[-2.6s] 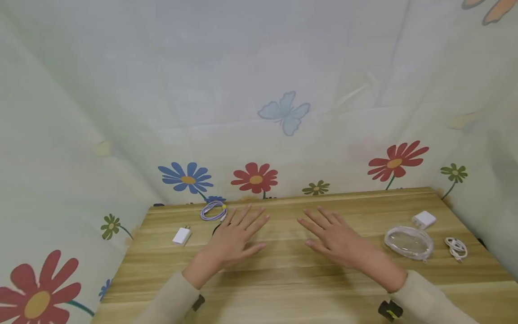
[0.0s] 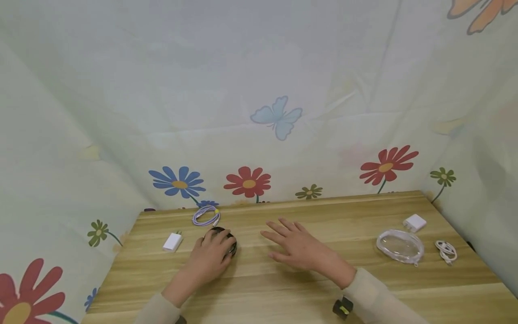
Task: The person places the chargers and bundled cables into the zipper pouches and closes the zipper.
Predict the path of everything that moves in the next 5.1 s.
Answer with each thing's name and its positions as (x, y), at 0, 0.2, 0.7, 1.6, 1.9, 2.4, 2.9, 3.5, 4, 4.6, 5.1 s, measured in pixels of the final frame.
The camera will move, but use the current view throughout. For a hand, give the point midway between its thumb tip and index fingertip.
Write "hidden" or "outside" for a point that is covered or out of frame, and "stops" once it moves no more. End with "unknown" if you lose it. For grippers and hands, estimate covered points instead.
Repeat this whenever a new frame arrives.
black-rimmed clear zipper pouch: (222, 241) (222, 241) (224, 241) (223, 239) (222, 239) (220, 238) (219, 239) (219, 241) (214, 242) (210, 246) (211, 246)
left hand: (230, 245) (226, 250) (230, 237) (225, 236) (223, 237) (220, 236) (219, 237) (211, 234) (201, 237) stops

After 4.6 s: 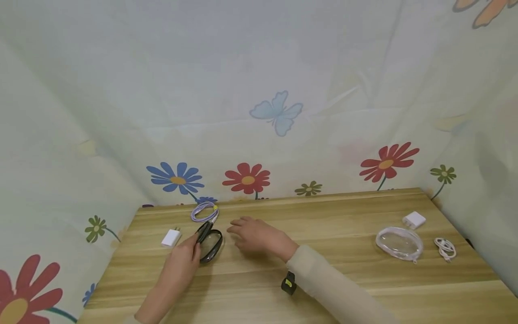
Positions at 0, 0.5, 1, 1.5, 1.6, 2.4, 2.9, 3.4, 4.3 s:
coiled purple cable: (204, 212) (204, 212) (204, 212) (203, 214) (203, 214) (204, 218) (212, 217) (220, 218) (241, 220)
left hand: (196, 235) (199, 237) (198, 240) (198, 240) (198, 240) (199, 242) (200, 241) (203, 240) (209, 237)
right hand: (227, 233) (215, 216) (208, 207) (202, 215) (201, 215) (201, 220) (209, 220) (217, 221) (236, 219)

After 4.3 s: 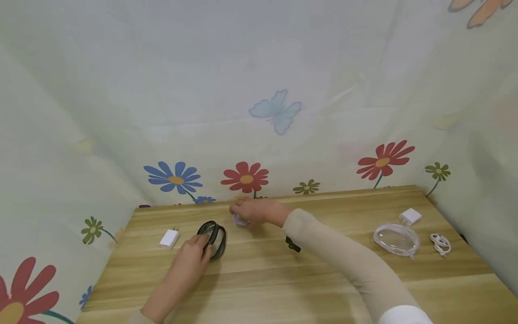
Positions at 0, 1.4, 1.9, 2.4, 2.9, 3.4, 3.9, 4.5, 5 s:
coiled purple cable: (240, 220) (236, 228) (230, 231) (228, 232) (229, 231) (227, 239) (225, 239) stops
left hand: (208, 237) (212, 228) stops
right hand: (235, 218) (230, 227) (225, 230) (224, 232) (222, 228) (220, 232) (222, 228) (216, 230) (223, 231)

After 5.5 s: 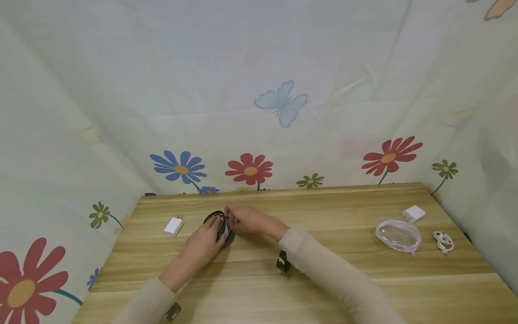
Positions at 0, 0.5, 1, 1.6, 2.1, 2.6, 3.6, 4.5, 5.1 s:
black-rimmed clear zipper pouch: (219, 229) (222, 226) (223, 227) (215, 232) (214, 235) stops
coiled purple cable: (223, 226) (224, 223) (224, 224) (217, 230) (216, 233) (217, 234) hidden hidden hidden
white wall charger: (173, 226) (173, 226) (173, 226) (173, 226) (173, 226) (173, 226) (173, 226) (180, 222) (189, 220)
left hand: (219, 223) (223, 222) (223, 224) (214, 227) (212, 232) (212, 235) stops
right hand: (226, 219) (228, 217) (229, 214) (226, 210) (211, 206) (194, 212) (177, 223) (184, 221) (185, 222)

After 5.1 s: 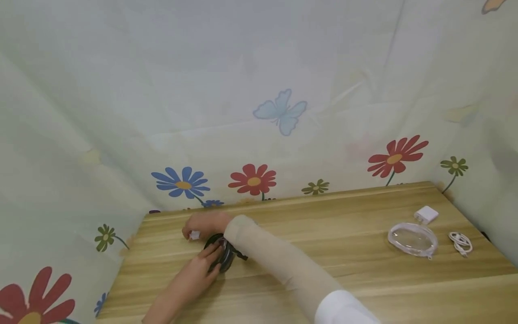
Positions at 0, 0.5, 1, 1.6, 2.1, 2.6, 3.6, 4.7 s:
black-rimmed clear zipper pouch: (219, 253) (220, 252) (221, 249) (225, 242) stops
coiled purple cable: hidden (222, 249) (226, 246) (230, 241) (230, 244) (229, 249) hidden hidden
white wall charger: (194, 235) (211, 225) (231, 222) (244, 222) (239, 229) (233, 234) (230, 246) (228, 240)
left hand: (218, 252) (220, 253) (220, 246) (223, 236) (221, 233) (218, 231) stops
right hand: (190, 237) (207, 226) (225, 223) (239, 223) (233, 229) (228, 233) (227, 247) (226, 239)

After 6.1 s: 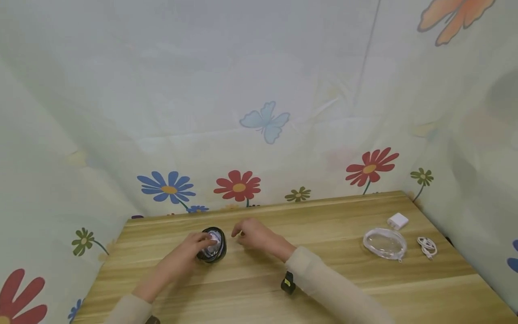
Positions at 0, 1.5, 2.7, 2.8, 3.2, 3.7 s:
black-rimmed clear zipper pouch: (212, 245) (229, 242) stops
white wall charger: (212, 245) (229, 243) hidden hidden hidden hidden
left hand: (202, 246) (227, 244) (227, 242) (226, 242) (231, 241) (232, 240)
right hand: (232, 236) (243, 241) (238, 249) (238, 248) (241, 243) (240, 240)

